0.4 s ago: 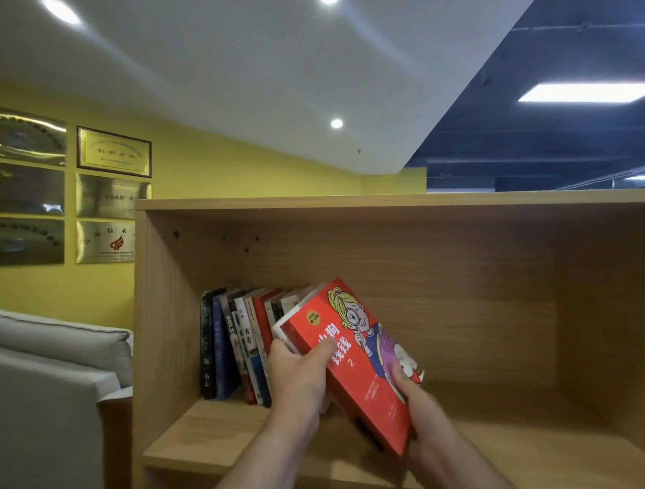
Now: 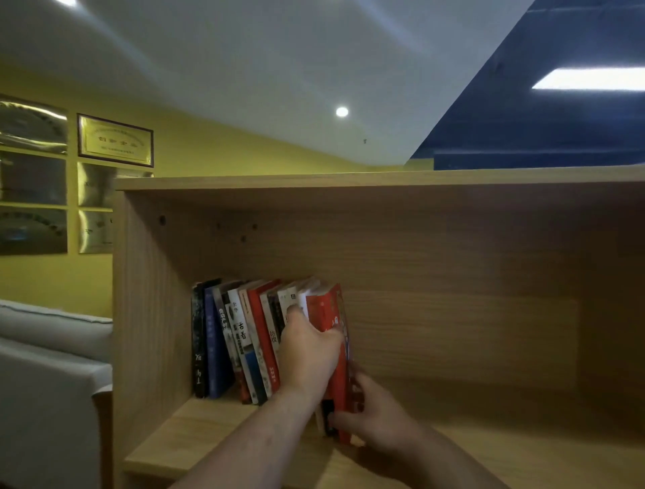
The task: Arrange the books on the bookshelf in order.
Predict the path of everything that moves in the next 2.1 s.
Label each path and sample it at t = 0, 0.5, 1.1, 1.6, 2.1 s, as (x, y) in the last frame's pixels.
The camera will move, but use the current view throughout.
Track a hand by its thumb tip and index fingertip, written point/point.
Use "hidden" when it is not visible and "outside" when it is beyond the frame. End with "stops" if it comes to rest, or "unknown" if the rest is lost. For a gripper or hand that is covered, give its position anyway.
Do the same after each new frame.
bunch of books with red cartoon cover: (331, 358) (326, 357) (311, 349) (310, 342) (310, 339)
left hand: (339, 320)/(319, 312) (266, 356)/(246, 344) (252, 357)/(211, 316) (269, 382)/(215, 320) (252, 362)/(208, 322)
right hand: (332, 423)/(332, 376) (320, 415)/(333, 360) (302, 398)/(317, 339) (292, 396)/(315, 323) (281, 399)/(313, 330)

